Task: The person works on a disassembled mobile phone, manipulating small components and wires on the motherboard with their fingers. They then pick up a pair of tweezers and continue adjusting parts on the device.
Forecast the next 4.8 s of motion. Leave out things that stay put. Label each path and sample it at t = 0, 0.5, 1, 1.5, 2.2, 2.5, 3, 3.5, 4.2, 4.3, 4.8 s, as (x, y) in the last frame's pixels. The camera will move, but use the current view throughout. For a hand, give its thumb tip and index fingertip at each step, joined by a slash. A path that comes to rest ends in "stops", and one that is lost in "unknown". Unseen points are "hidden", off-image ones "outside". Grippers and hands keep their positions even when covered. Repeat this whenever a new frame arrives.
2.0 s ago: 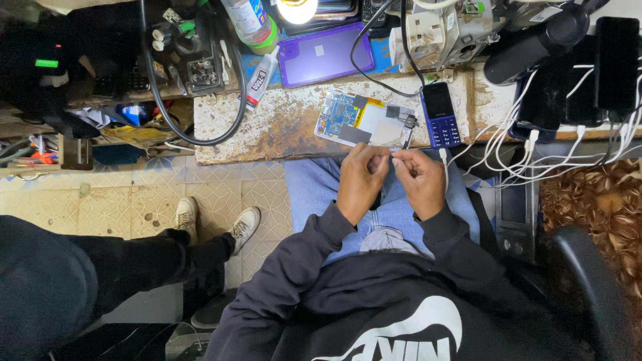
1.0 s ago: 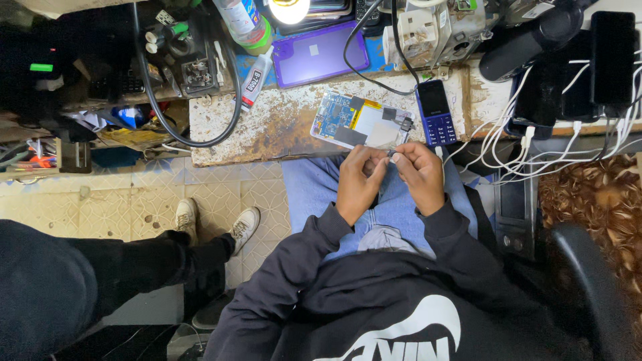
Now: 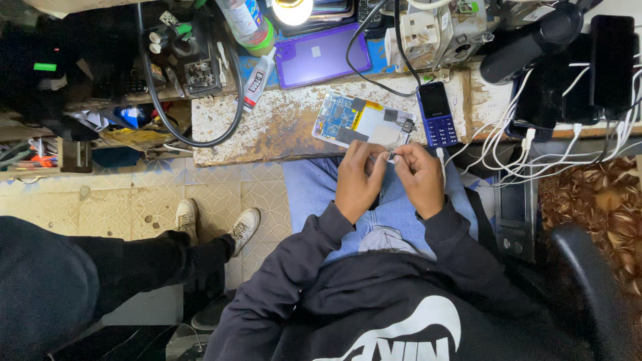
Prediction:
left hand: (384, 154)/(384, 151) (389, 150)/(389, 152) (389, 149)/(390, 150) (385, 147)/(390, 146) (379, 140)/(386, 138) (378, 150)/(385, 152) (372, 162)/(378, 165) (379, 168)/(382, 170) (339, 74)/(337, 64) (341, 37)/outside outside
right hand: (397, 157)/(394, 155) (394, 163)/(391, 158) (391, 156)/(390, 159) (392, 156)/(389, 157) (405, 152)/(397, 152) (409, 152)/(403, 149) (415, 149)/(413, 143) (421, 121)/(420, 115) (435, 182)/(419, 183) (419, 188)/(409, 192) (407, 194)/(399, 196)

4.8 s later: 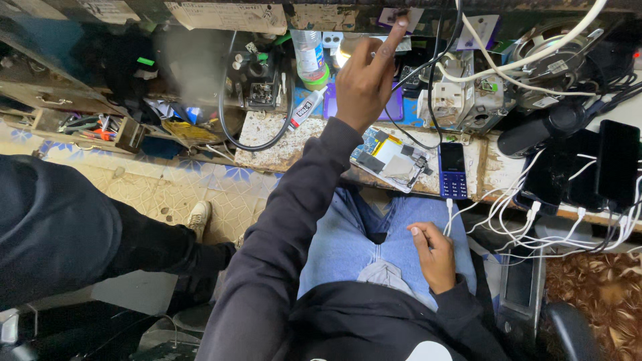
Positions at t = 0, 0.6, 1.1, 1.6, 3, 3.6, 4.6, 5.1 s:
metal tweezers: hidden hidden hidden hidden hidden (233, 43) (400, 159) (441, 88)
left hand: (387, 52)/(398, 27) (397, 22)/(389, 12) (396, 19)/(397, 15) (400, 17)/(397, 22) (253, 65)/(260, 71) (236, 52)/(241, 47) (386, 198)/(400, 191) (384, 136)/(396, 113)
right hand: (415, 230)/(407, 231) (411, 230)/(404, 231) (405, 231)/(397, 232) (407, 232)/(400, 234) (410, 234)/(403, 235) (408, 235)/(403, 236) (394, 148)/(395, 134) (427, 78)/(416, 65)

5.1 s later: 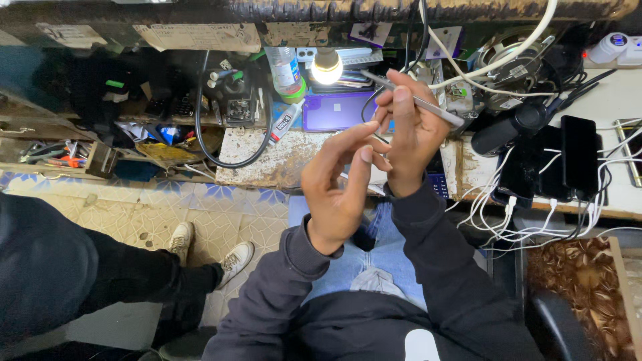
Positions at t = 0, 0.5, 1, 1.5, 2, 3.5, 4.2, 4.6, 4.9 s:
metal tweezers: (413, 98) (410, 69) (402, 70) (401, 69) (404, 71) (421, 82) (421, 104) (452, 144) (456, 154)
tiny phone component: hidden hidden hidden hidden hidden (389, 39) (384, 64) (397, 102) (406, 117)
left hand: (364, 148)/(374, 126) (352, 139)/(362, 130) (348, 152)/(358, 144) (349, 156)/(359, 149) (347, 161)/(358, 155) (371, 43)/(387, 41) (373, 68)/(382, 70) (387, 100)/(391, 99) (396, 110)/(399, 108)
right hand: (400, 89)/(388, 77) (399, 66)/(398, 50) (389, 66)/(392, 49) (389, 66)/(393, 48) (393, 65)/(393, 48) (410, 79)/(412, 63) (413, 103)/(414, 86) (444, 137)/(440, 112) (446, 148)/(444, 124)

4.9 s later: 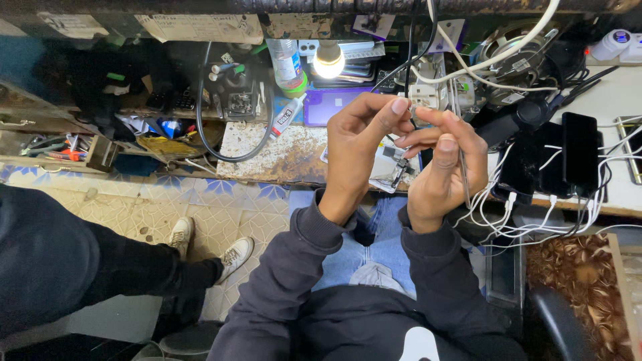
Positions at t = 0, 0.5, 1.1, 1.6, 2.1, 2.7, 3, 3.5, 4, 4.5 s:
metal tweezers: (460, 146) (464, 148) (460, 151) (465, 154) (471, 154) (481, 158) (475, 189) (408, 164) (396, 147) (390, 142)
tiny phone component: (411, 109) (416, 118) (416, 117) (419, 120) (426, 136) hidden hidden hidden hidden (380, 208)
left hand: (401, 102)/(404, 100) (405, 105)/(409, 104) (408, 109)/(410, 107) (412, 113)/(414, 112) (419, 120)/(420, 120) (392, 133)/(395, 134) (342, 178)/(349, 183) (365, 198)/(369, 200) (364, 201)/(370, 202) (375, 210)/(381, 211)
right hand: (451, 140)/(449, 117) (455, 145)/(453, 121) (453, 149)/(450, 124) (458, 155)/(457, 131) (463, 155)/(464, 132) (475, 161)/(476, 133) (459, 180)/(441, 173) (405, 165)/(406, 161) (401, 163)/(401, 156) (380, 208)/(381, 202)

